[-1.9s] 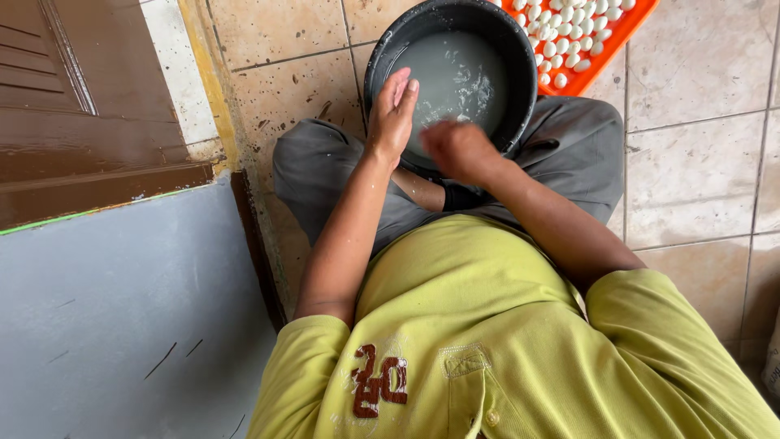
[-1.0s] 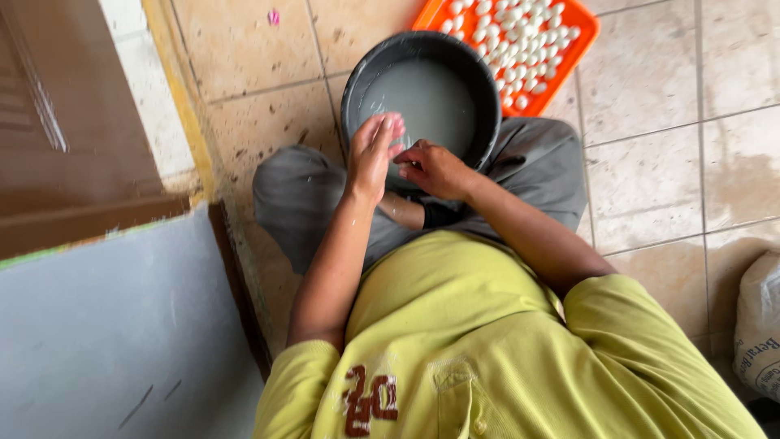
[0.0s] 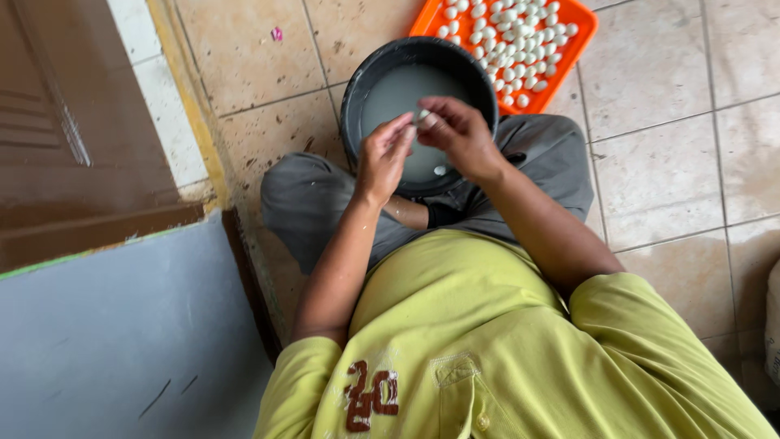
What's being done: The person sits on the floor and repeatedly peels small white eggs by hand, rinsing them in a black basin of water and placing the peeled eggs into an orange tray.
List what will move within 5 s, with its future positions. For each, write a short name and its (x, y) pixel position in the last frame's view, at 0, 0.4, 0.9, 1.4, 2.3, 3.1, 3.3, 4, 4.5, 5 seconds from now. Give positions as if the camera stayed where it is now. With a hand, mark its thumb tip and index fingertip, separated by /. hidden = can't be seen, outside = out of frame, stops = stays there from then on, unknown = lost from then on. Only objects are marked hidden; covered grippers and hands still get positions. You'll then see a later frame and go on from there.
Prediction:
small white quail egg: (425, 119) (449, 129) (455, 165) (463, 173) (510, 158) (540, 152) (537, 149) (553, 145) (561, 150) (550, 148)
left hand: (409, 126)/(409, 111) (447, 132)/(446, 114) (445, 171)/(449, 152) (452, 178)/(460, 161) (505, 162)/(511, 146) (529, 158)/(537, 140) (526, 156)/(534, 138) (553, 156)/(547, 146) (556, 160)/(555, 148) (538, 148)/(549, 135)
right hand: (427, 117)/(418, 109) (462, 128)/(459, 123) (467, 163)/(471, 158) (481, 168)/(479, 162) (528, 138)/(529, 134) (554, 135)/(554, 133) (562, 118)/(562, 117) (566, 138)/(567, 132) (575, 141)/(575, 137) (585, 131)/(580, 131)

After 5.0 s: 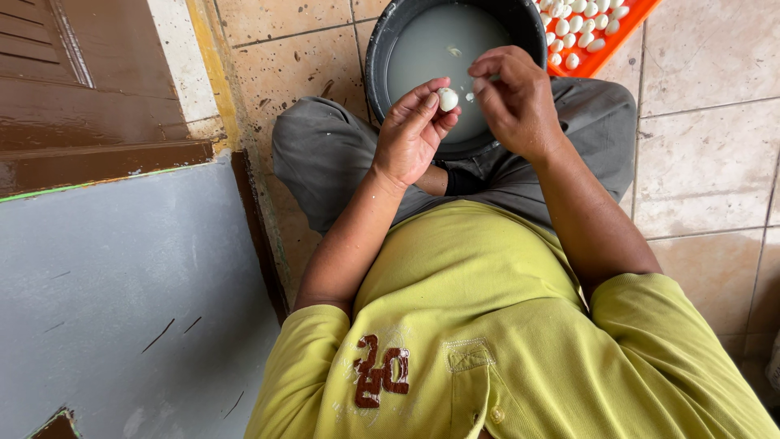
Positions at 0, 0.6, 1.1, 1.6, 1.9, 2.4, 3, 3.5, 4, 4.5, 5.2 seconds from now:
small white quail egg: (446, 99) (462, 107) (470, 105) (468, 92) (453, 92) (450, 111) (448, 129) (437, 122) (446, 108) (453, 100) (455, 100)
left hand: (432, 96)/(447, 82) (448, 102)/(460, 93) (457, 102)/(466, 93) (473, 98)/(468, 81) (442, 93)/(453, 81) (452, 115)/(456, 96) (456, 140)/(452, 112) (433, 131)/(434, 108) (450, 122)/(442, 93) (453, 111)/(448, 86) (447, 99)/(466, 80)
right hand: (480, 81)/(474, 81) (471, 101)/(470, 93) (481, 96)/(483, 86) (484, 88)/(485, 81) (496, 76)/(488, 67) (457, 107)/(457, 101) (459, 117)/(456, 114) (473, 112)/(465, 102) (455, 118)/(457, 106) (468, 99)/(461, 96) (488, 71)/(487, 63)

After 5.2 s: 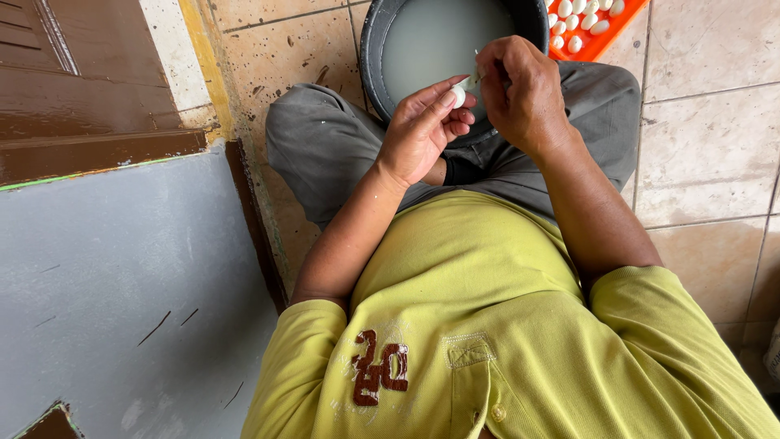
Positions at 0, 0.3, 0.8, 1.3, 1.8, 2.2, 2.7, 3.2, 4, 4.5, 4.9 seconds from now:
small white quail egg: (456, 96) (451, 100) (460, 99) (579, 42) hidden hidden hidden hidden hidden hidden hidden
left hand: (447, 95)/(467, 75) (443, 100)/(461, 66) (467, 113)/(463, 50) (448, 65)/(432, 27) (424, 103)/(418, 92) (452, 110)/(448, 102) (480, 91)/(486, 88) (507, 56)/(503, 31) (467, 48)/(476, 34) (517, 47)/(512, 26) (511, 52)/(512, 35)
right hand: (490, 67)/(489, 58) (507, 54)/(504, 38) (493, 45)/(493, 43) (596, 11)/(586, 8) (447, 56)/(437, 40) (472, 68)/(468, 61) (512, 87)/(505, 72) (496, 91)/(504, 79) (469, 95)/(464, 89) (524, 31)/(517, 34) (528, 41)/(519, 40)

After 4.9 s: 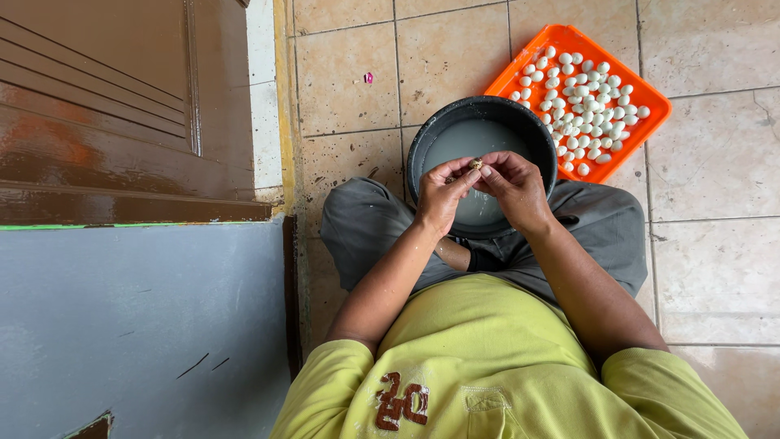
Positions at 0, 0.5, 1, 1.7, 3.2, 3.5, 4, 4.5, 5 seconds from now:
small quail egg: (477, 165) (481, 170) (483, 179) (480, 184) (481, 201) (487, 201) (501, 208) (503, 203) (497, 208)
brown speckled quail egg: hidden hidden hidden hidden (460, 210) (462, 211) (477, 217) hidden hidden
left hand: (474, 173)/(476, 161) (477, 176)/(474, 161) (479, 185)/(479, 167) (479, 194)/(483, 172) (486, 205)/(483, 194) (488, 206)/(486, 197) (502, 212)/(501, 202) (497, 207)/(501, 195) (490, 209)/(496, 200)
right hand: (485, 166)/(479, 164) (491, 176)/(490, 166) (495, 181)/(497, 176) (492, 186)/(489, 178) (496, 202)/(493, 195) (497, 204)/(495, 198) (510, 209)/(514, 203) (514, 206)/(510, 199) (507, 207)/(502, 203)

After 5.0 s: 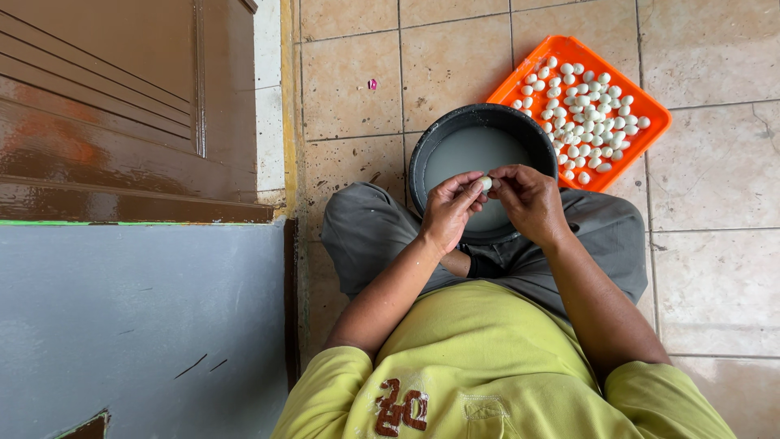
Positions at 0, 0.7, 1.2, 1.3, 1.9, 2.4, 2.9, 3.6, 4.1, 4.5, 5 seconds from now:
small quail egg: (484, 183) (473, 199) (469, 199) (471, 201) (476, 203) (473, 203) (470, 200) (461, 202) (468, 201) (469, 196) (460, 209)
left hand: (476, 185)/(483, 175) (463, 199)/(471, 191) (459, 201)/(466, 191) (463, 205)/(466, 193) (465, 203)/(473, 194) (463, 202)/(470, 196) (458, 196)/(465, 190) (467, 213)/(465, 187) (475, 213)/(472, 188) (466, 202)/(468, 184) (467, 215)/(465, 201)
right hand: (494, 180)/(489, 176) (484, 192)/(482, 190) (478, 199)/(472, 193) (479, 201)/(473, 195) (486, 199)/(484, 197) (483, 199)/(474, 197) (480, 203)/(475, 200) (473, 203)/(467, 199) (475, 196)/(474, 191) (482, 193)/(486, 189) (486, 206)/(479, 197)

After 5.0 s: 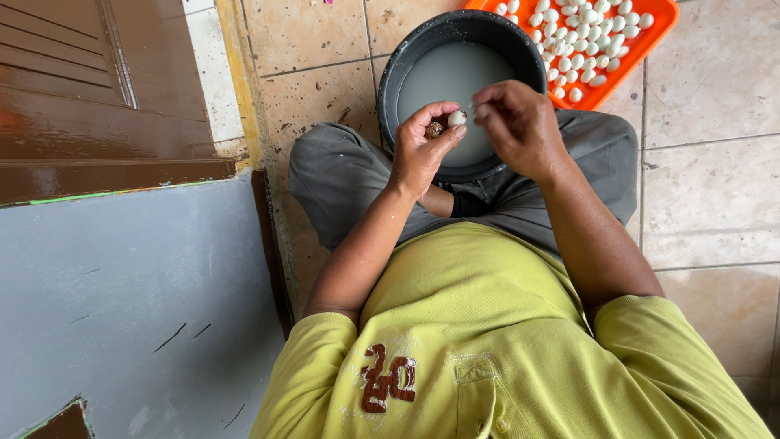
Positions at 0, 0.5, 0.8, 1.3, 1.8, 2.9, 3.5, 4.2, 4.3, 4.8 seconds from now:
small quail egg: (457, 118) (466, 133) (456, 125) (471, 137) (490, 144) (484, 144) (497, 148) hidden hidden hidden
brown speckled quail egg: (434, 129) (442, 146) (450, 150) (460, 158) hidden (475, 156) hidden hidden hidden hidden
left hand: (465, 125)/(463, 109) (469, 140)/(473, 125) (452, 130)/(452, 121) (462, 137)/(470, 126) (479, 140)/(486, 131) (470, 143)/(485, 130) (484, 142)/(484, 121) (463, 139)/(466, 138) (465, 131)/(468, 125) (465, 129)/(457, 105)
right hand: (488, 110)/(480, 100) (479, 118)/(478, 117) (489, 117)/(490, 116) (484, 133)/(482, 128) (504, 135)/(506, 133) (510, 131)/(508, 128) (498, 123)/(483, 127) (536, 93)/(540, 83) (490, 127)/(484, 112) (466, 147)/(467, 137)

